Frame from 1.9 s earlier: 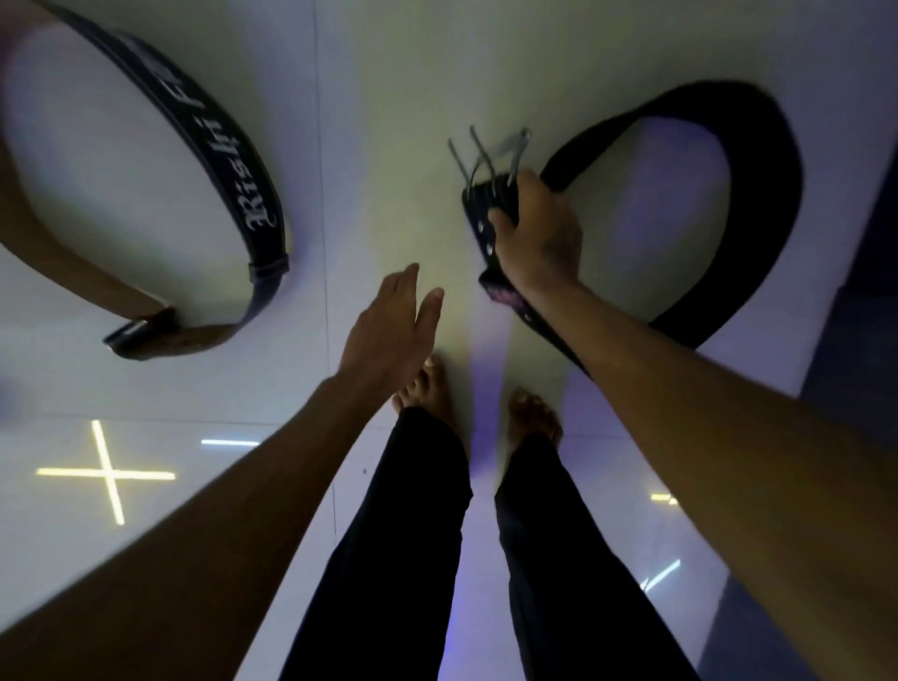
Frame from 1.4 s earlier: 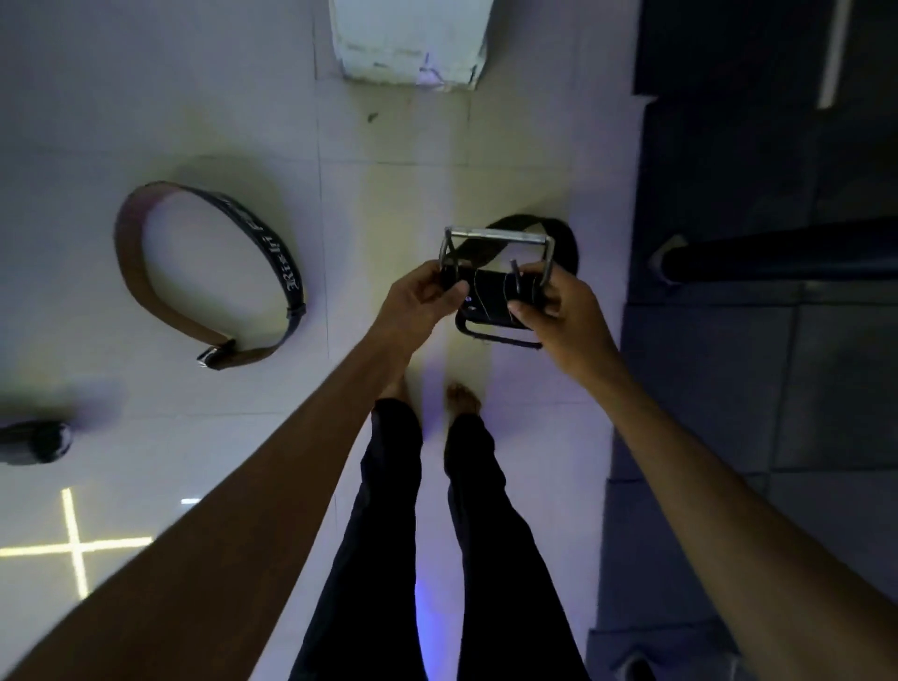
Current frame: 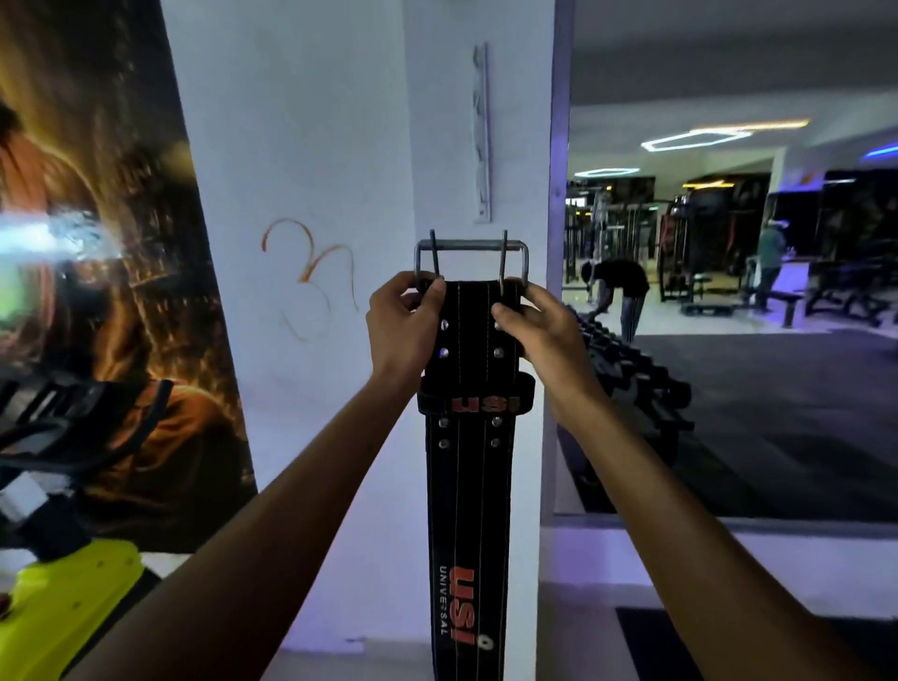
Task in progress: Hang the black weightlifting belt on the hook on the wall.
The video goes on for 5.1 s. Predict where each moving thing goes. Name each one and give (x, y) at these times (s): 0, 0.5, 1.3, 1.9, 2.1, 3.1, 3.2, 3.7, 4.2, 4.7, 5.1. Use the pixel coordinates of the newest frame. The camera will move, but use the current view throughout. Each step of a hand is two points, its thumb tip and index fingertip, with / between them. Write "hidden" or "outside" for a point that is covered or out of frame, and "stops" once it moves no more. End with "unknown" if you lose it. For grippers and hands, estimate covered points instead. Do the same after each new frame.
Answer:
black USI weightlifting belt: (470, 520) (478, 443) (470, 445) (485, 450) (484, 447) (497, 468) (498, 465) (496, 465) (488, 503) (497, 502) (543, 462)
left hand: (437, 283)/(445, 287) (426, 164)/(434, 170) (423, 154)/(430, 163) (446, 175)/(454, 182) (442, 169)/(449, 176) (483, 508)/(483, 501) (480, 458)/(474, 466) (482, 503)/(486, 503) (451, 258)/(440, 240) (461, 258)/(466, 233) (503, 237)/(518, 226)
right hand: (496, 305)/(495, 286) (481, 394)/(489, 384) (481, 510)/(483, 497) (508, 165)/(510, 165) (503, 158)/(503, 160) (527, 189)/(529, 189) (529, 187)/(529, 185) (525, 186)/(527, 184) (518, 237)/(543, 240) (527, 238)/(517, 232) (569, 221)/(561, 210)

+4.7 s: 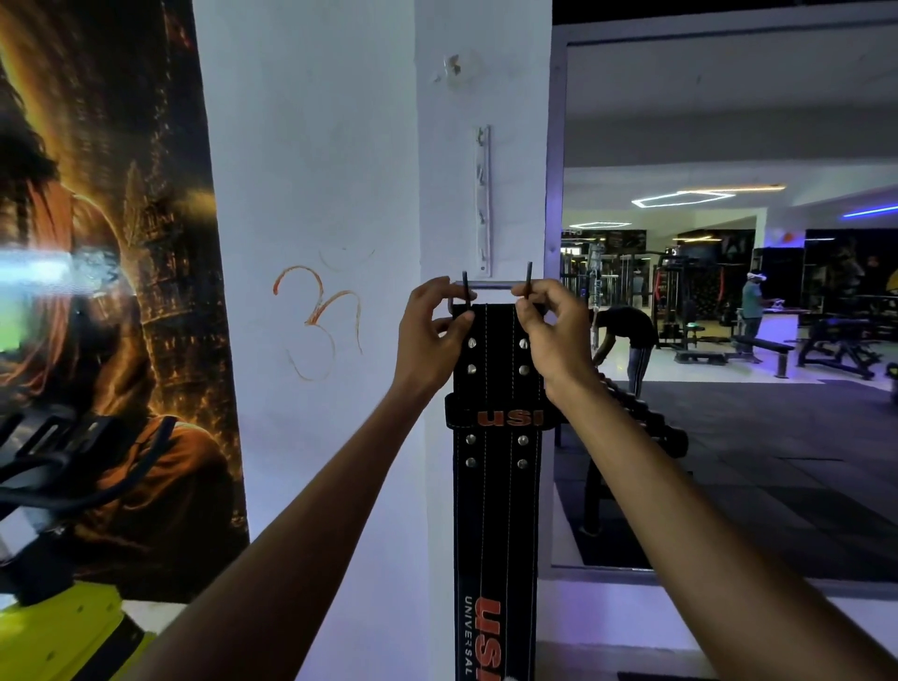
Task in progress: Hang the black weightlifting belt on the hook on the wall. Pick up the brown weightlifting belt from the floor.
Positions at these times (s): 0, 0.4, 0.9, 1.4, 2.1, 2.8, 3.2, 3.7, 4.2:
black USI weightlifting belt: (495, 545) (551, 499) (523, 454) (481, 390) (483, 379) (478, 382) (476, 385) (459, 414) (459, 414)
left hand: (465, 316)/(470, 295) (503, 298)/(516, 292) (486, 296)/(489, 289) (466, 268)/(467, 262) (470, 268)/(470, 274) (471, 273)/(463, 273) (462, 317)/(466, 316) (450, 389)/(444, 385) outside
right hand: (524, 300)/(515, 295) (561, 287)/(554, 278) (535, 295)/(524, 283) (504, 267)/(497, 257) (501, 270)/(504, 256) (497, 274)/(511, 263) (495, 332)/(510, 315) (500, 408)/(512, 390) outside

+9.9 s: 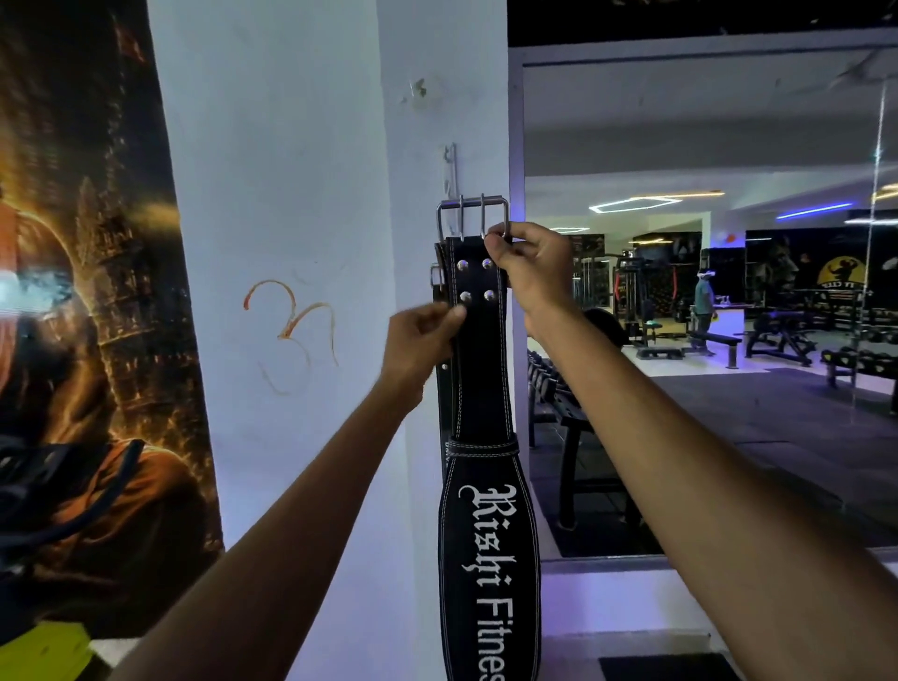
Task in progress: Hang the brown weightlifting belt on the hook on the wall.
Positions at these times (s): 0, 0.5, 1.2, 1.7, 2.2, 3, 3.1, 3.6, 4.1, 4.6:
brown and black Rishi Fitness belt: (490, 541) (494, 526) (503, 542) (477, 567) (469, 565) (480, 563) (483, 560) (511, 515) (488, 426) (455, 363)
left hand: (461, 314)/(462, 320) (478, 501)/(481, 498) (490, 548)/(486, 544) (446, 300)/(436, 293) (444, 300)/(428, 270) (453, 320)/(465, 306) (460, 316)/(471, 303) (480, 312)/(478, 289) (459, 258)/(453, 237) (443, 205)/(433, 187)
right hand: (487, 246)/(489, 238) (503, 250)/(507, 239) (513, 260)/(516, 248) (487, 294)/(490, 286) (487, 298)/(493, 289) (489, 312)/(482, 297) (492, 308)/(489, 285) (527, 286)/(523, 284) (491, 245)/(490, 244) (463, 194)/(465, 201)

